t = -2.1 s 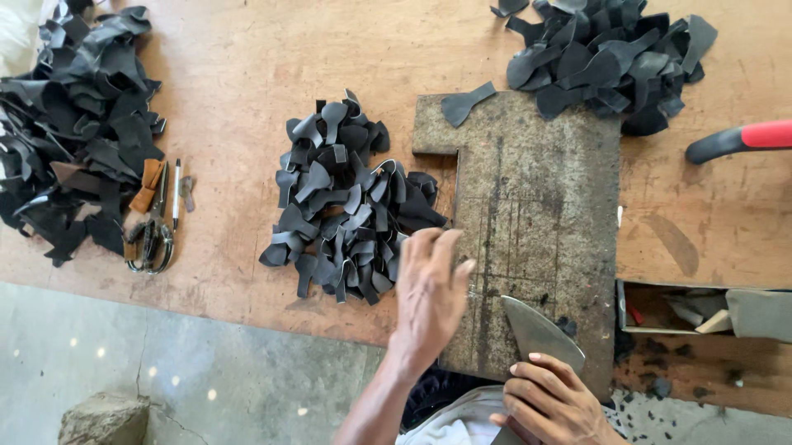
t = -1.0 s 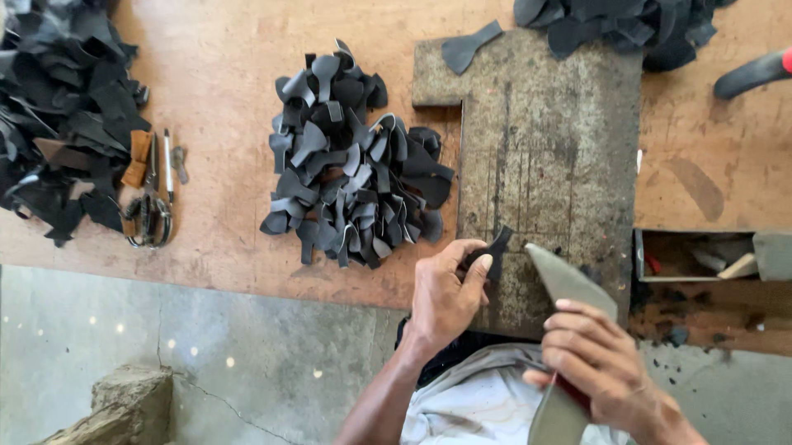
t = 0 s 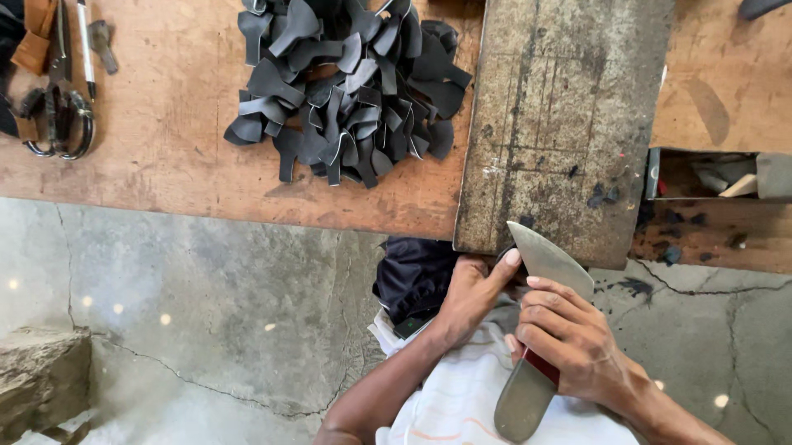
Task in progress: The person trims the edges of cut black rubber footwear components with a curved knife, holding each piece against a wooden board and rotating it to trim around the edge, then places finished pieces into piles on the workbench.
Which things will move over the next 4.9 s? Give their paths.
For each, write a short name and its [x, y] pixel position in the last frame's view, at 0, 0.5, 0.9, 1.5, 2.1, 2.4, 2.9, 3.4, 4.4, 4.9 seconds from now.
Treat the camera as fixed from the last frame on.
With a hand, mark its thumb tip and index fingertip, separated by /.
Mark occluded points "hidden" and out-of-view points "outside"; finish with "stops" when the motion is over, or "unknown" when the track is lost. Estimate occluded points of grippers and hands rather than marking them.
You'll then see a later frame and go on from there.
curved steel knife with red grip: [544, 331] [549, 345] [558, 356] [563, 359] [562, 364] [559, 358] [569, 362] [564, 360] [541, 345] [550, 354]
black flared rubber piece: [516, 250] [519, 258] [528, 260] [532, 262] [533, 271] [527, 277] [529, 264] [536, 268] [526, 277] [524, 273]
left hand: [517, 257]/[512, 286] [523, 255]/[536, 270] [524, 255]/[538, 274] [534, 258]/[545, 274] [532, 271]/[539, 294] [530, 282]/[541, 290] [524, 260]/[535, 284] [534, 263]/[540, 284] [540, 285]/[545, 291] [528, 266]/[535, 284]
right hand: [506, 341]/[522, 334] [507, 357]/[528, 352] [518, 369]/[538, 362] [541, 381]/[552, 366] [559, 396]/[560, 375] [550, 384]/[554, 363] [548, 384]/[556, 369] [544, 385]/[552, 370] [526, 370]/[534, 355] [536, 385]/[538, 365]

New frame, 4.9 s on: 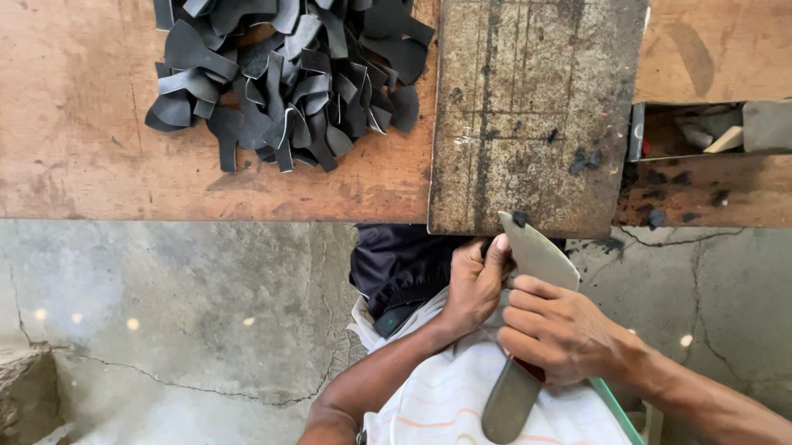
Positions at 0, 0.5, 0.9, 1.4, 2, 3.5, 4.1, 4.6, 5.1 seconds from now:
curved steel knife with red grip: [532, 328] [522, 320] [527, 320] [527, 323] [517, 312] [545, 328] [542, 334] [536, 334] [518, 324]
black flared rubber piece: [501, 245] [501, 253] [493, 242] [511, 258] [500, 264] [517, 238] [515, 252] [519, 252] [498, 263]
left hand: [505, 237]/[513, 255] [509, 253]/[520, 265] [498, 238]/[504, 259] [522, 255]/[533, 261] [520, 287]/[515, 267] [509, 248]/[505, 275] [512, 250]/[516, 267] [513, 253]/[514, 263] [499, 265]/[497, 258]
right hand: [520, 360]/[521, 340] [515, 342]/[514, 325] [518, 348]/[519, 331] [529, 360]/[522, 336] [507, 342]/[508, 325] [540, 371]/[536, 344] [529, 373]/[534, 351] [526, 368]/[527, 345] [517, 360]/[517, 336]

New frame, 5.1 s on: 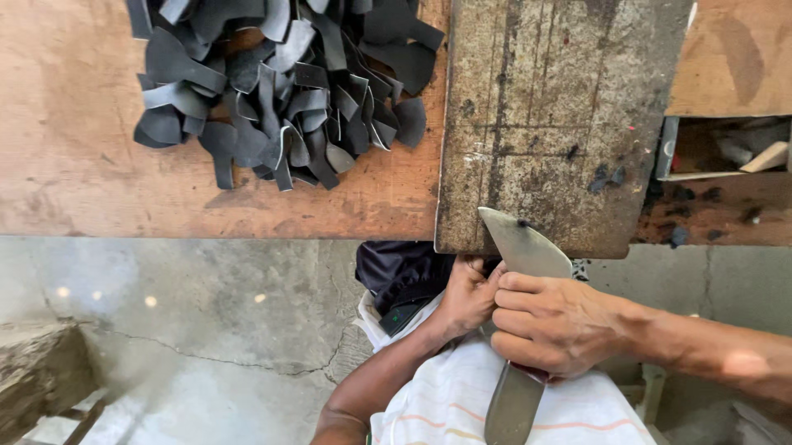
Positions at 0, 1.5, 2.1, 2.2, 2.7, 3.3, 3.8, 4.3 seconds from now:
curved steel knife with red grip: [526, 329] [566, 310] [532, 341] [526, 341] [549, 328] [562, 344] [559, 344] [553, 330]
black flared rubber piece: [507, 256] [475, 274] [482, 227] [485, 222] [494, 217] [503, 225] [514, 237] [507, 221]
left hand: [508, 259]/[506, 251] [475, 282]/[482, 285] [494, 237]/[511, 260] [498, 232]/[512, 255] [510, 222]/[527, 242] [519, 232]/[531, 265] [535, 251]/[543, 274] [526, 234]/[534, 261]
right hand: [524, 364]/[524, 342] [536, 340]/[540, 325] [519, 375]/[515, 359] [516, 363]/[515, 353] [538, 358]/[535, 342] [547, 375]/[551, 358] [559, 386]/[551, 358] [546, 360]/[544, 345]

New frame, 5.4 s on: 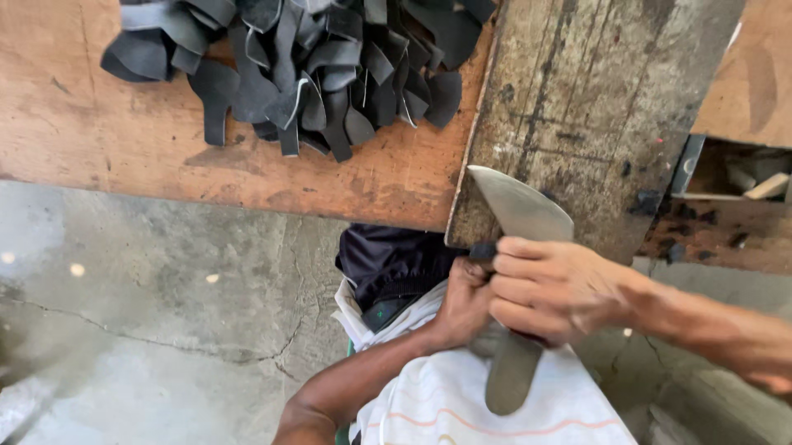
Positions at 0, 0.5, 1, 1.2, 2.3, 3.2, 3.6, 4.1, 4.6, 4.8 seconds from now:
curved steel knife with red grip: [526, 288] [586, 297] [603, 299] [653, 305] [698, 297] [684, 277] [665, 271] [565, 251] [579, 268] [574, 326]
black flared rubber piece: [494, 251] [512, 230] [523, 227] [529, 225] [529, 225] [529, 225] [529, 225] [534, 219] [515, 257] [503, 246]
open gray rectangular box: [749, 171] [749, 171] [749, 171] [749, 171] [780, 201] [742, 177] [751, 191] stops
left hand: [519, 274]/[520, 287] [511, 247]/[533, 251] [520, 206]/[528, 147] [584, 259]/[612, 189] [584, 297]/[615, 244] [638, 191]/[692, 130] [600, 217]/[643, 154] [511, 214]/[524, 154] [503, 235]/[498, 227] [488, 228]/[486, 241]
right hand: [514, 323]/[518, 304] [542, 308]/[563, 304] [563, 300]/[578, 306] [611, 303]/[619, 306] [648, 297]/[659, 298] [642, 269]/[649, 274] [630, 262]/[636, 265] [515, 258]/[535, 259] [515, 292]/[548, 266] [524, 331]/[542, 316]

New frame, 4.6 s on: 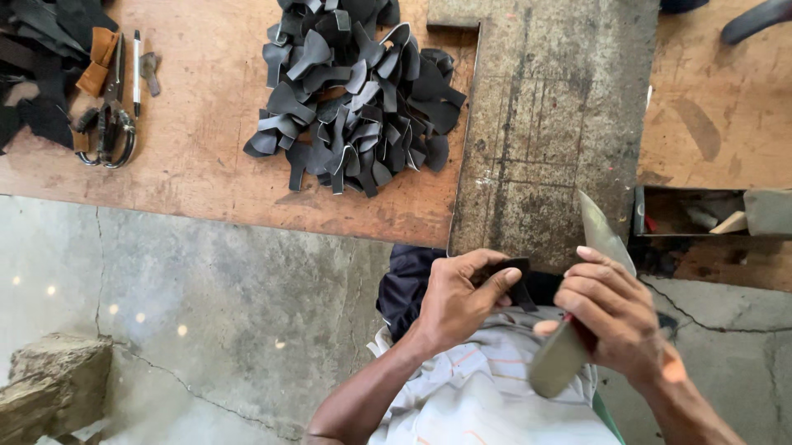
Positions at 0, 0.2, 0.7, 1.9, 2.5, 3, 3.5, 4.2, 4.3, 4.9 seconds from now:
curved steel knife with red grip: [588, 300] [584, 349] [548, 364] [552, 371] [535, 361] [558, 373] [541, 353] [575, 282] [572, 277] [553, 277]
black flared rubber piece: [511, 277] [512, 280] [509, 272] [511, 273] [515, 289] [515, 277] [521, 293] [493, 273] [501, 275] [556, 232]
left hand: [514, 274]/[513, 269] [509, 275]/[511, 289] [515, 268]/[528, 291] [523, 276]/[531, 299] [531, 306]/[535, 312] [526, 285]/[535, 309] [532, 306]/[541, 319] [490, 276]/[496, 294] [497, 279]/[503, 297] [589, 235]/[594, 230]
right hand: [531, 325]/[558, 299] [536, 356]/[552, 341] [510, 374]/[524, 366] [537, 399]/[540, 380] [533, 396]/[526, 371] [552, 410]/[553, 385] [531, 387]/[538, 363] [535, 304]/[548, 284] [534, 300]/[546, 278] [522, 306]/[519, 283]

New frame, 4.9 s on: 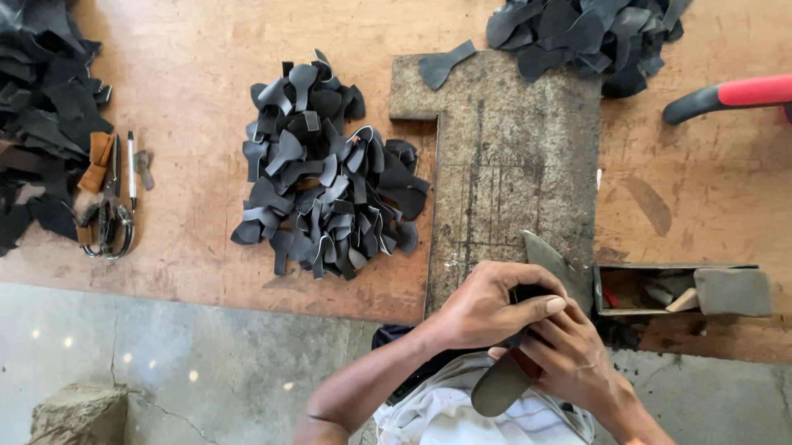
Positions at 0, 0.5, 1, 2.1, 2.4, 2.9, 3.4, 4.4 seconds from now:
curved steel knife with red grip: [535, 331] [531, 330] [530, 338] [671, 358] [645, 335] [542, 307] [541, 308] [569, 421]
black flared rubber piece: [528, 298] [535, 77] [535, 77] [535, 77] [535, 77] [535, 77] [535, 77] hidden
black flared rubber piece: [405, 200] [405, 200] [405, 200] [405, 200] [405, 200] [406, 195] [452, 209] [503, 338]
left hand: [558, 302]/[564, 295] [517, 94]/[486, 26] [535, 255]/[544, 222] [596, 343]/[596, 269] [616, 296]/[629, 226] [409, 179]/[405, 147] [458, 211]/[463, 200] [507, 342]/[511, 360]
right hand: [508, 360]/[502, 339] [489, 354]/[505, 331] [497, 351]/[506, 341] [616, 341]/[635, 352] [592, 334]/[610, 334] [500, 315]/[515, 315] [498, 325]/[521, 303] outside/[540, 427]

